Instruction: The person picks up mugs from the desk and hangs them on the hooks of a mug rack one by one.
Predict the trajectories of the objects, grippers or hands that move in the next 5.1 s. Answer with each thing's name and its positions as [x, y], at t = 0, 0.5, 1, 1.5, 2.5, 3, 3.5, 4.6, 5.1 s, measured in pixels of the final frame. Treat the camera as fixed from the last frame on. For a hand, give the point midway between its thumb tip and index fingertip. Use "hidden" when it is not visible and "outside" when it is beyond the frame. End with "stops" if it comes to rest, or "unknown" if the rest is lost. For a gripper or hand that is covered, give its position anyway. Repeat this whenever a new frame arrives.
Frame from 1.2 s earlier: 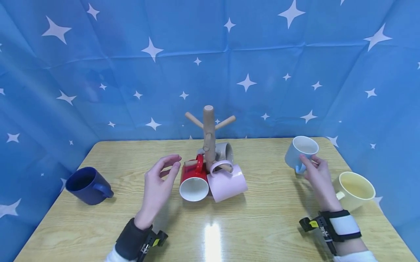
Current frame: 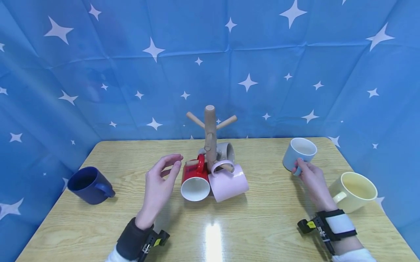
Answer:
light blue mug: [299, 154] [293, 155] [291, 159] [287, 158] [247, 173] [234, 181] [225, 182] [217, 182] [213, 181]
left hand: [180, 160] [181, 159] [180, 159] [182, 160] [213, 167] [222, 168] [220, 168] [219, 171] [215, 167]
right hand: [294, 162] [296, 162] [304, 160] [306, 160] [278, 171] [264, 176] [254, 177] [244, 179] [237, 175]

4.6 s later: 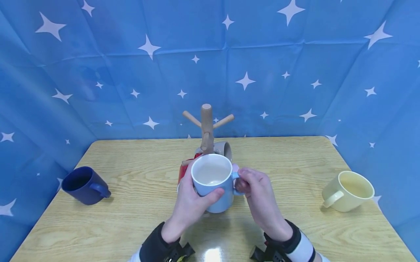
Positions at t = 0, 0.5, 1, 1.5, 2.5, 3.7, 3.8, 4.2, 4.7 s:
light blue mug: [213, 182] [209, 181] [205, 180] [197, 180] [190, 176] [183, 175] [180, 174] [171, 172] [168, 160]
left hand: [216, 170] [212, 167] [208, 166] [200, 166] [192, 161] [183, 160] [181, 160] [171, 159] unknown
right hand: [241, 178] [234, 174] [239, 161] [236, 139] [207, 111] [201, 116] stops

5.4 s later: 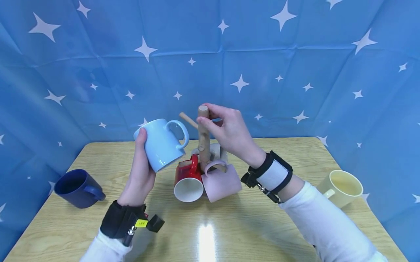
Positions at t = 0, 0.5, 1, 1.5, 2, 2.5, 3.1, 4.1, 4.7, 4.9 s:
light blue mug: [160, 145] [162, 136] [168, 133] [172, 133] [175, 135] [177, 136] [181, 137] stops
left hand: [148, 128] [149, 121] [155, 118] [159, 118] [165, 120] [168, 122] [171, 122] [175, 122] [178, 123] [178, 124]

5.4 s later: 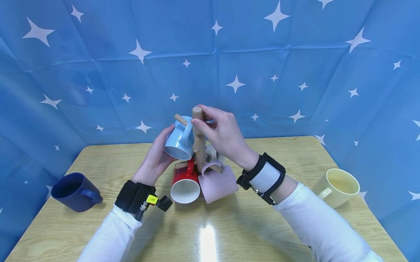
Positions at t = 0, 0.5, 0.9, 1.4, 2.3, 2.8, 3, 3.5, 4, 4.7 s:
left hand: [175, 127] [174, 127] [176, 128] [172, 131] [153, 147] [155, 160] [153, 163] [137, 170] [113, 180] [87, 192]
right hand: [192, 117] [192, 117] [193, 116] [203, 114] [231, 138] [246, 152] [247, 155] [245, 158] stops

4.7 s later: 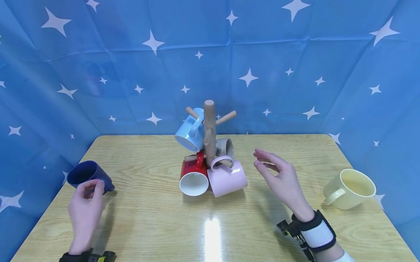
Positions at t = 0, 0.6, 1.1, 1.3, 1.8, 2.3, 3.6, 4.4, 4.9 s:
dark blue mug: [89, 178] [89, 178] [88, 178] [88, 177] [92, 177] [104, 173] [135, 166] [134, 169] [146, 166]
left hand: [100, 181] [104, 184] [108, 184] [108, 184] [114, 182] [121, 181] [130, 170] [117, 171] [122, 167]
right hand: [254, 156] [253, 157] [253, 158] [253, 158] [253, 158] [253, 158] [253, 158] [252, 158] [243, 157]

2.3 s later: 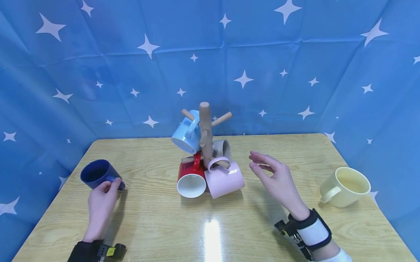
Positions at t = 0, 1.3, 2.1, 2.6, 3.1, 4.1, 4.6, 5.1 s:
dark blue mug: [100, 176] [132, 169] [130, 171] [142, 169] [154, 173] [201, 180] [218, 179] [232, 175]
left hand: [118, 185] [127, 173] [114, 174] [119, 170] [127, 175] [172, 177] [192, 175] [204, 176]
right hand: [250, 158] [250, 159] [249, 158] [240, 157] [229, 158] [218, 170] [216, 174] [224, 171]

